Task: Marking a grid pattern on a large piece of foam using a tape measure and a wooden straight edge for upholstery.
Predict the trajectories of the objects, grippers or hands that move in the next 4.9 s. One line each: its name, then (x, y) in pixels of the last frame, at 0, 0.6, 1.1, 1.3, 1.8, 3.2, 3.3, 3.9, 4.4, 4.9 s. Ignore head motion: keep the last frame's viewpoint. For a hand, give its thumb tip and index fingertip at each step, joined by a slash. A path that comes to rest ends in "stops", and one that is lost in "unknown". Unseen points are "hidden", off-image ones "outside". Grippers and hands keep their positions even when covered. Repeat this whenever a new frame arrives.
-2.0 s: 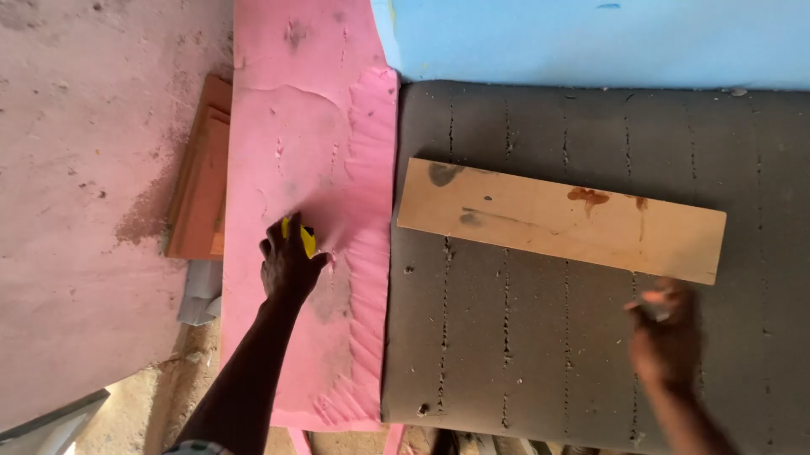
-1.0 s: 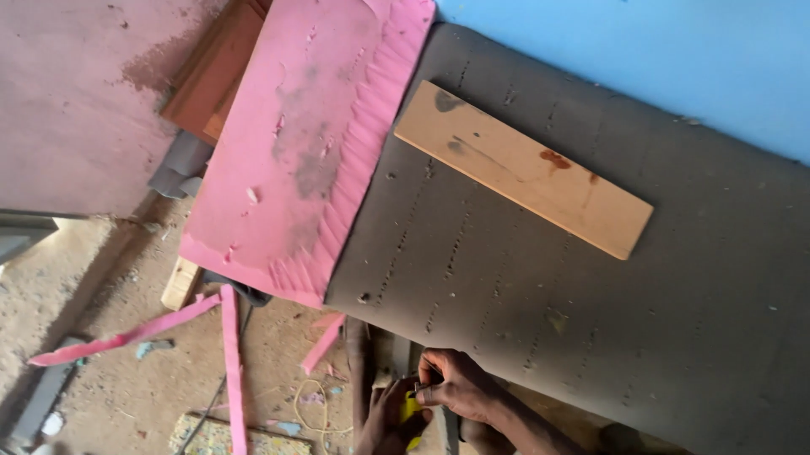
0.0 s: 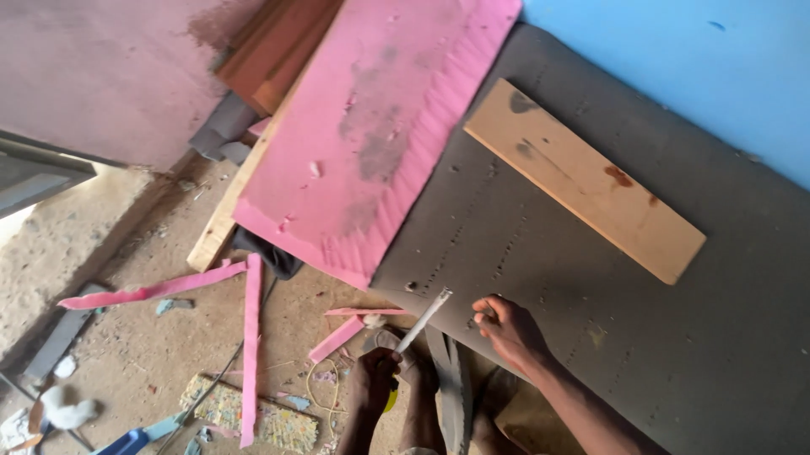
yellow tape measure: (386, 397) (393, 347) (383, 337) (378, 330) (369, 334) (375, 323) (377, 323) (393, 352) (467, 388) (477, 382)
thin metal nail: hidden hidden (423, 239) (426, 232) (410, 244) (413, 245) (404, 238) (447, 262) (510, 292) (511, 291)
left hand: (396, 356)/(402, 362) (397, 311)/(399, 314) (377, 304)/(379, 299) (371, 297)/(375, 293) (362, 297)/(368, 302) (367, 289)/(373, 301) (369, 290)/(374, 297) (392, 317)/(398, 320) (458, 360)/(471, 358) (472, 345)/(474, 347)
right hand: (475, 315)/(475, 312) (448, 271)/(449, 257) (432, 243)/(427, 240) (428, 241)/(421, 226) (415, 250)/(415, 247) (421, 249)/(421, 252) (408, 239)/(410, 244) (453, 266)/(453, 266) (519, 301)/(508, 286) (525, 299)/(518, 295)

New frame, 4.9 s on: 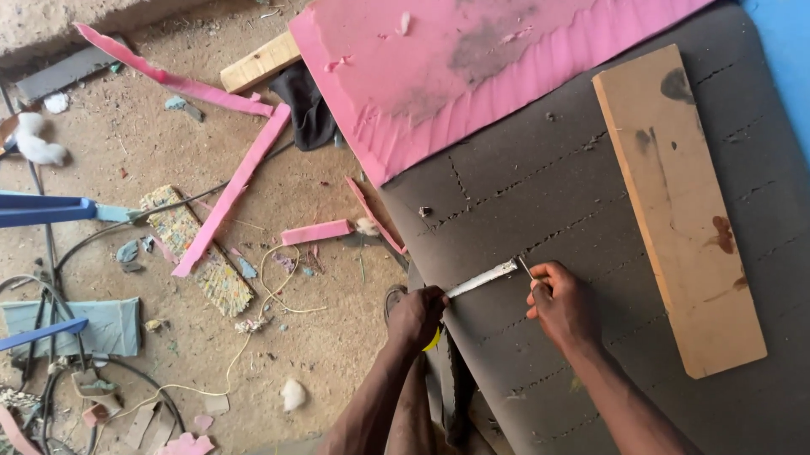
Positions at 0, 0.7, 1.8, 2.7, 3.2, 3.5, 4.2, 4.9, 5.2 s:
yellow tape measure: (430, 337) (427, 332) (456, 379) (483, 438) (495, 453) (497, 453) outside outside outside
thin metal nail: (526, 269) (518, 266) (575, 335) (576, 377) (587, 386) (585, 386) (598, 413) outside outside
left hand: (449, 299)/(448, 303) (445, 296)/(446, 300) (476, 339)/(476, 350) (503, 397)/(500, 404) (515, 413)/(513, 419) (516, 413)/(513, 418) (519, 419)/(515, 425) outside outside
right hand: (538, 285)/(530, 278) (528, 280)/(523, 273) (587, 351)/(577, 338) (590, 393)/(581, 384) (603, 398)/(591, 388) (598, 400)/(590, 394) (615, 430)/(604, 423) outside outside

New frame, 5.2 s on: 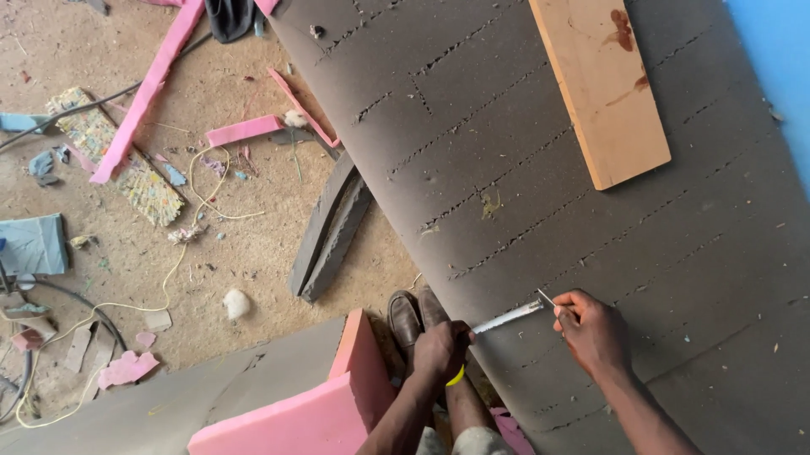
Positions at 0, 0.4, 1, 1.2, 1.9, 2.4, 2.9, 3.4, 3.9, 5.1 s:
yellow tape measure: (454, 373) (465, 371) (468, 369) (467, 368) (515, 440) (516, 452) outside (459, 448) (426, 293) (536, 181)
wooden straight edge board: (589, 35) (589, 35) (589, 35) (589, 35) (589, 35) (589, 35) (589, 35) (589, 35) (589, 35) (536, 105)
thin metal nail: (547, 298) (551, 294) (566, 332) (561, 307) (615, 392) (606, 394) (619, 409) (630, 405) (610, 253) hidden
left hand: (472, 329)/(472, 343) (481, 334)/(483, 337) (488, 339)/(487, 344) (488, 337)/(487, 345) (543, 414)/(536, 428) (543, 427)/(534, 441) (550, 431)/(538, 439) (494, 418)/(497, 431) (453, 247)/(458, 260) (522, 142)/(520, 125)
right hand: (560, 309)/(554, 308) (565, 308)/(557, 303) (580, 345)/(573, 345) (575, 323)/(566, 318) (627, 406)/(618, 403) (616, 407)/(612, 404) (630, 426)/(626, 417) (646, 430)/(635, 424) (618, 273)/(594, 241) (550, 108)/(616, 21)

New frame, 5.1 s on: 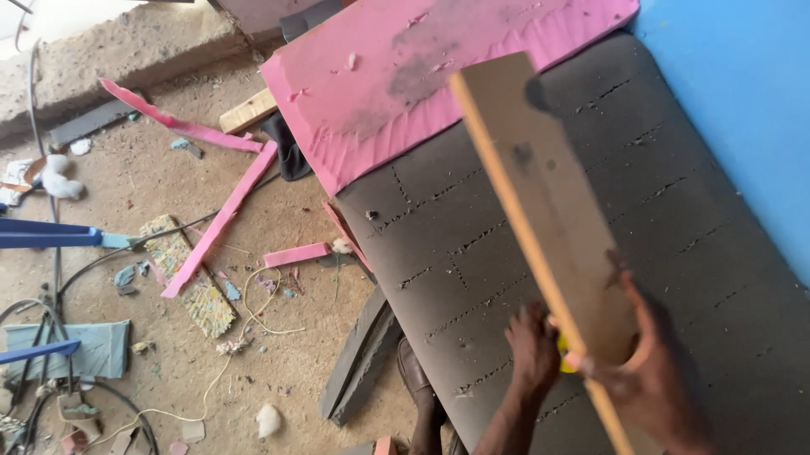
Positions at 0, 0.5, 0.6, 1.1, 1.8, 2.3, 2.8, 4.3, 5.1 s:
wooden straight edge board: (563, 253) (439, 302) (439, 300) (427, 303) (424, 306) (425, 303) (427, 307) (428, 306) (415, 296)
thin metal nail: hidden hidden hidden hidden hidden hidden (398, 163) (465, 284) (539, 401)
left hand: (549, 331)/(547, 312) (376, 224)/(364, 219) (373, 221)/(362, 216) (370, 219)/(354, 195) (388, 212)/(357, 202) (403, 215)/(357, 202) (400, 213)/(343, 197) (396, 212)/(335, 201) (399, 218)/(364, 208)
right hand: (572, 361)/(628, 280) (432, 385)/(481, 318) (434, 377)/(478, 312) (488, 377)/(529, 357) (528, 400)/(529, 419) (516, 322)/(520, 309) (409, 171)/(406, 178) (470, 291)/(472, 300) (545, 408)/(542, 410)

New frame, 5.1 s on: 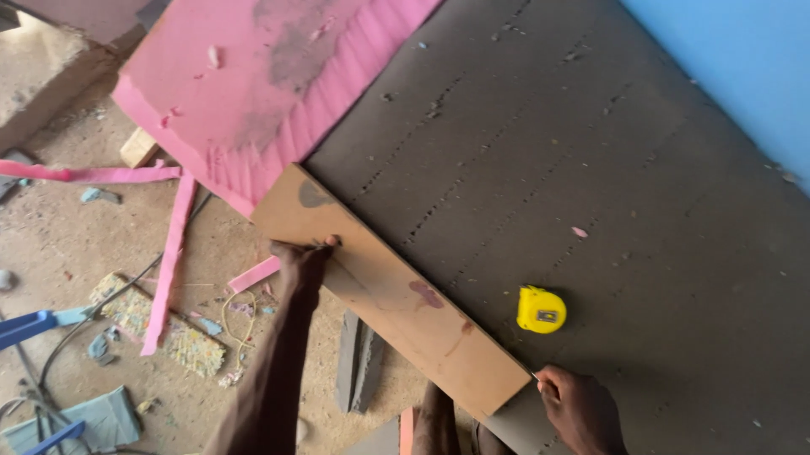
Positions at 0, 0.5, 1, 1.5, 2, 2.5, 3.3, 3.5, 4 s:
wooden straight edge board: (390, 289) (436, 376) (514, 425) (511, 419) (522, 426) (532, 413) (534, 410) (531, 420) (522, 420)
thin metal nail: (533, 375) (600, 433) outside outside outside (552, 398) (516, 362) (535, 379) (574, 414)
left hand: (333, 235)/(293, 234) (401, 362)/(358, 349) (533, 419)/(451, 400) (538, 423)/(465, 396) (522, 415)/(441, 407) (526, 410)/(460, 396) (520, 402)/(440, 391) (525, 403)/(463, 393) (523, 399)/(457, 385)
right hand: (540, 382)/(539, 382) (601, 449)/(601, 452) outside outside outside (564, 406)/(566, 422) (524, 370)/(534, 387) (589, 443)/(595, 450) (585, 432)/(596, 445)

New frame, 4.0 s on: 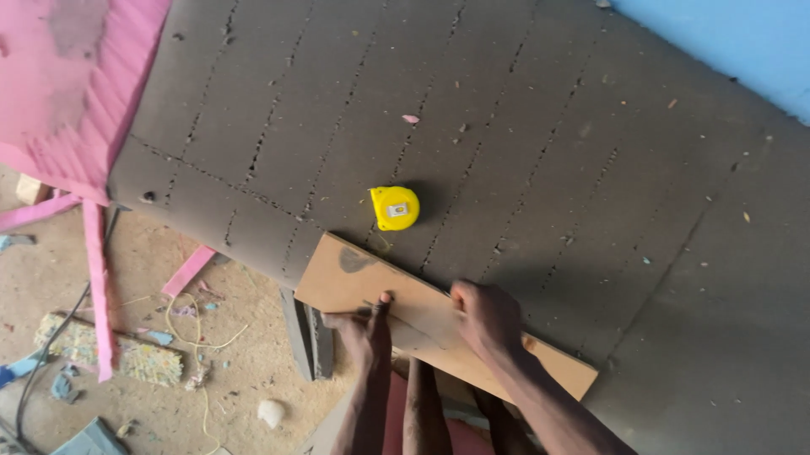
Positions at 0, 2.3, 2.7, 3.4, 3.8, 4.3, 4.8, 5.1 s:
yellow tape measure: (395, 207) (395, 207) (401, 220) (291, 285) (187, 241) (200, 231) (184, 221) (185, 224)
wooden straight edge board: (445, 330) (573, 225) stops
thin metal nail: (448, 296) hidden hidden hidden hidden hidden (178, 88) (186, 92)
left hand: (385, 292)/(332, 300) (508, 212)/(483, 201) (394, 245)/(401, 196) (273, 252)/(288, 229) (134, 180)/(146, 183) (123, 164)/(141, 180) (129, 157)/(146, 178) (132, 158)/(147, 180)

